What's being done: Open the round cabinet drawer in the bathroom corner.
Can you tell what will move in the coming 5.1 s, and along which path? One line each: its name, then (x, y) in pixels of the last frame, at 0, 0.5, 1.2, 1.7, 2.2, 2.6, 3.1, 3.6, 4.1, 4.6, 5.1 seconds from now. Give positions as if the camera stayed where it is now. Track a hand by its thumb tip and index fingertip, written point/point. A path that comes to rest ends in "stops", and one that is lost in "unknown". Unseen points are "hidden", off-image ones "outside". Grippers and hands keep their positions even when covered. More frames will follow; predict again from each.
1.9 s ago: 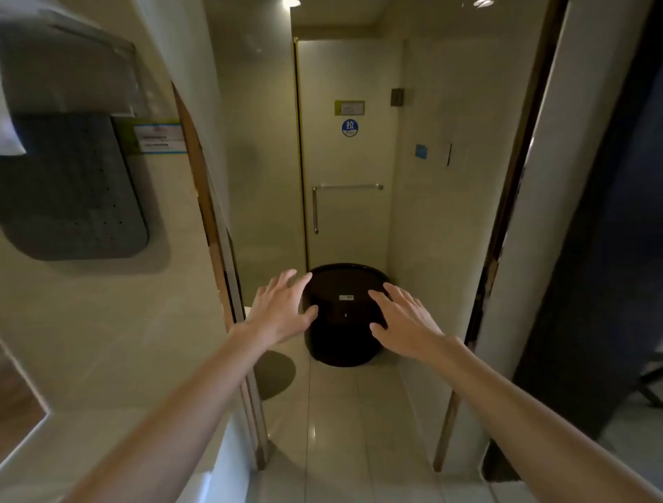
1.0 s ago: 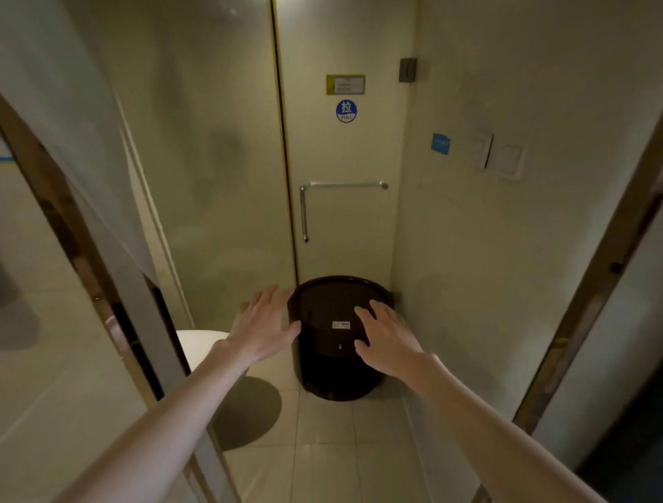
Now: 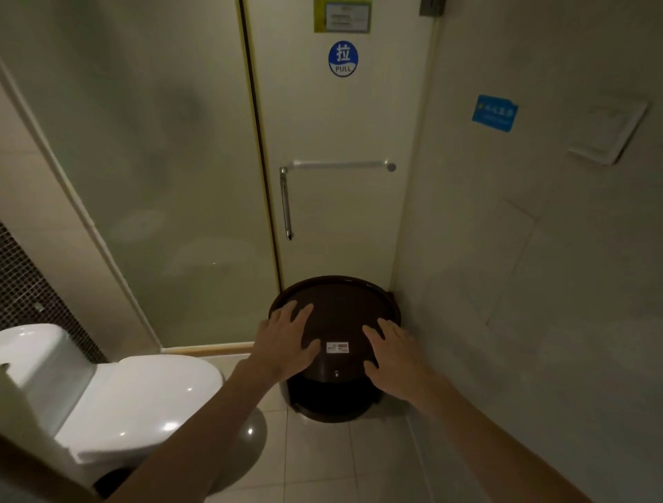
curved dark wooden drawer: (336, 372) (336, 372) (336, 372) (336, 372) (333, 369) (334, 370) (336, 375) (338, 386) (338, 398) (338, 410) (337, 413)
left hand: (320, 337)/(309, 299) (329, 297)/(317, 268) (331, 348)/(328, 325) (325, 352)/(324, 337) (326, 345)/(326, 340) stops
right hand: (362, 356)/(364, 318) (365, 320)/(366, 292) (346, 369)/(349, 349) (336, 392)/(336, 372) (331, 384)/(332, 374) (331, 380)/(332, 374) (331, 386)/(332, 381) (332, 397)/(334, 396) (338, 413)/(340, 417) (339, 424)/(341, 429) (339, 426)/(341, 432)

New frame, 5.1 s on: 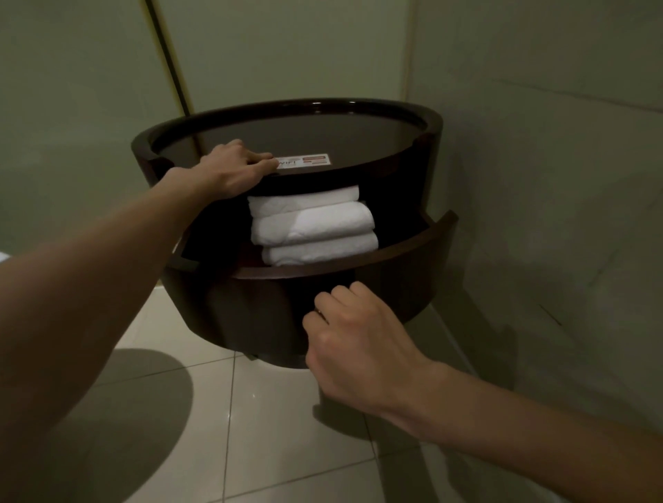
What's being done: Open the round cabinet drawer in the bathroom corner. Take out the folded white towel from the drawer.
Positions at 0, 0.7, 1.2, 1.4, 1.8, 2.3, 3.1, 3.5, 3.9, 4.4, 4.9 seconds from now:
folded white towel: (305, 201) (305, 201) (305, 201) (305, 201) (305, 201) (303, 207) (303, 213) (304, 214) (307, 210) (307, 197) (312, 160)
left hand: (276, 157)/(269, 156) (275, 159)/(268, 158) (275, 161)/(270, 155) (273, 161)/(271, 154) (267, 173)/(272, 160) (262, 214)/(266, 195) (277, 229)/(276, 205) (287, 231)/(287, 193) (288, 234)/(297, 187) (284, 201)/(294, 170) (275, 139)/(284, 111)
right hand: (319, 329)/(329, 344) (320, 336)/(330, 350) (308, 345)/(319, 338) (309, 351)/(317, 335) (297, 241)/(294, 232) (338, 212)/(341, 195) (343, 217)/(337, 191) (333, 213)/(326, 196) (325, 203)/(324, 194) (324, 199)/(333, 184) (340, 131)/(346, 118)

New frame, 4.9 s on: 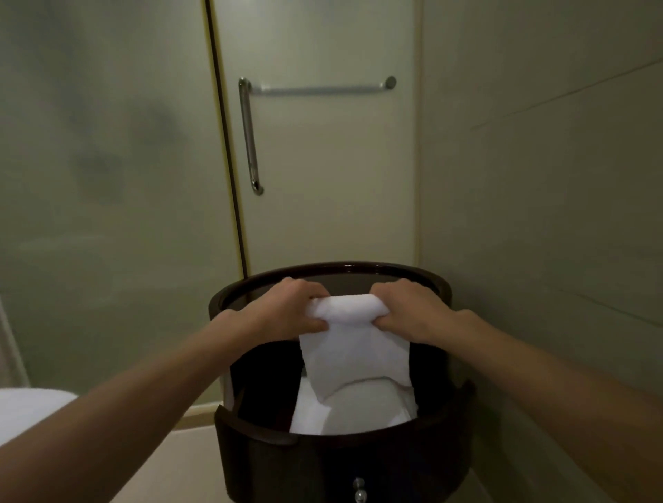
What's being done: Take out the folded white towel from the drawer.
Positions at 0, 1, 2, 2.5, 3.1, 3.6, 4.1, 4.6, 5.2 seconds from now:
folded white towel: (352, 337) (333, 269) (339, 300) (343, 311) stops
folded white towel: (354, 411) (354, 411) (354, 411) (354, 411) (354, 404) (354, 390) (355, 404) (354, 365) (348, 282)
left hand: (326, 323)/(333, 301) (315, 276)/(318, 256) (337, 316)/(341, 296) (331, 389)/(335, 377) (339, 427)/(356, 385) (338, 399)/(350, 368) (344, 419)/(351, 377) (335, 377)/(343, 345) (324, 244)/(329, 235)
right hand: (373, 316)/(377, 306) (354, 269)/(349, 255) (354, 324)/(348, 297) (362, 411)/(353, 391) (369, 425)/(367, 397) (376, 399)/(367, 375) (373, 403)/(367, 383) (369, 362)/(367, 350) (364, 249)/(367, 241)

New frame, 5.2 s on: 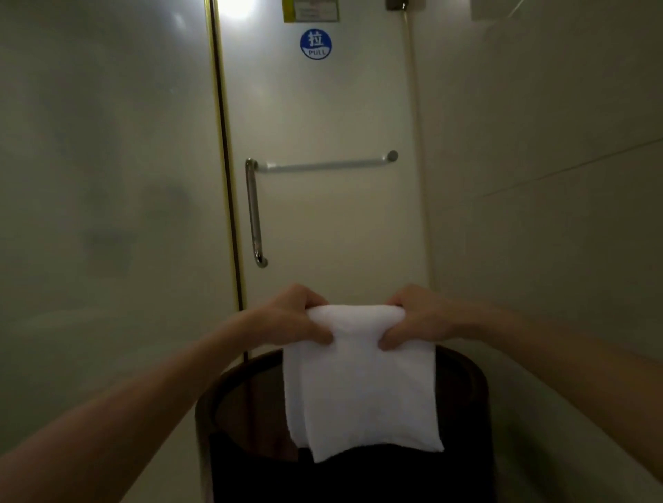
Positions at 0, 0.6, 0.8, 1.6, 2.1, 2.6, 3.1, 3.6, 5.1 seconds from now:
folded white towel: (360, 379) (344, 355) (347, 376) (346, 386) (355, 383) (348, 377) stops
folded white towel: outside outside outside outside outside outside outside outside (380, 432)
left hand: (330, 337)/(335, 325) (320, 358)/(332, 335) (332, 397)/(336, 363) (354, 396)/(358, 366) (361, 404)/(358, 372) stops
right hand: (378, 343)/(380, 331) (370, 359)/(360, 340) (376, 402)/(368, 378) (361, 410)/(358, 369) (370, 495)/(367, 480) outside outside outside (387, 388)/(373, 379)

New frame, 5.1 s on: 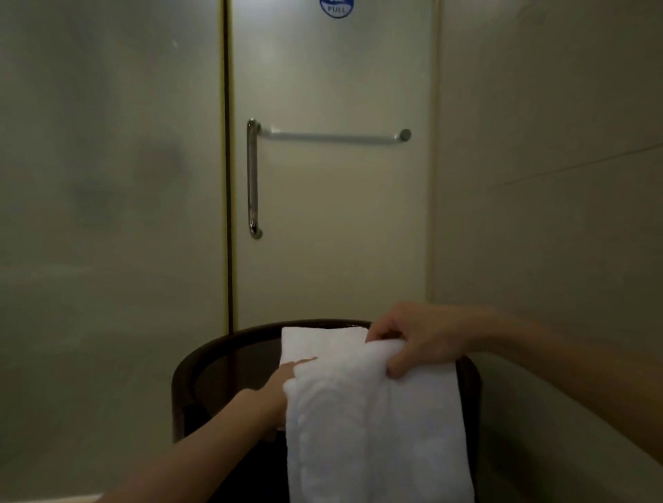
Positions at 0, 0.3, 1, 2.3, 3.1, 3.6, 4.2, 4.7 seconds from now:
folded white towel: (378, 425) (369, 365) (341, 306) (351, 347) stops
right hand: (384, 375)/(369, 364) (382, 291)/(379, 289) (373, 302)/(361, 290) (368, 429)/(358, 375) outside outside outside/(359, 443) (353, 496)/(351, 438)

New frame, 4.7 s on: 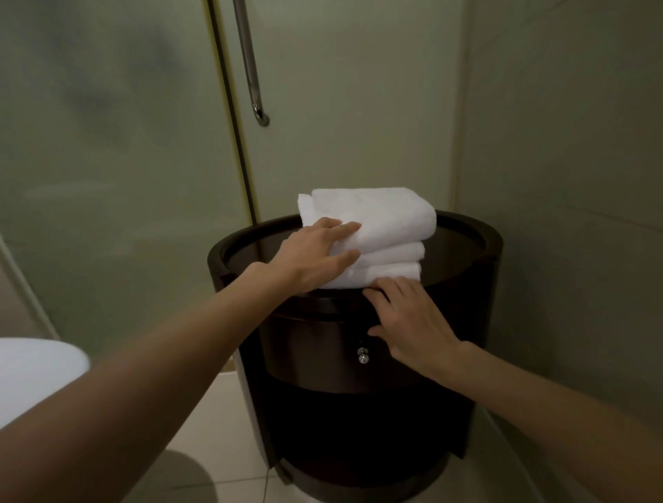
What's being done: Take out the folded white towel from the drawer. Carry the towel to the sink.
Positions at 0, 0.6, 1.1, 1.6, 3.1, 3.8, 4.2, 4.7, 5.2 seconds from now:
folded white towel: (373, 275) (373, 275) (373, 275) (366, 273) (370, 285) (369, 266) (370, 222) outside hidden
folded white towel: (378, 255) (378, 255) (378, 255) (366, 255) (370, 267) (369, 250) (370, 205) outside outside
folded white towel: (368, 218) (368, 218) (369, 218) (364, 216) (366, 224) (365, 214) (368, 171) outside hidden
left hand: (357, 248)/(357, 220) (356, 256)/(356, 221) (342, 286)/(353, 213) (344, 280)/(337, 219) (341, 287)/(328, 226) (342, 274)/(327, 209) (337, 219)/(328, 155) outside unknown
right hand: (375, 337)/(372, 294) (375, 330)/(374, 300) (388, 306)/(388, 259) (373, 275)/(414, 200) (376, 289)/(428, 209) (379, 267)/(411, 201) (396, 212)/(405, 152) outside unknown

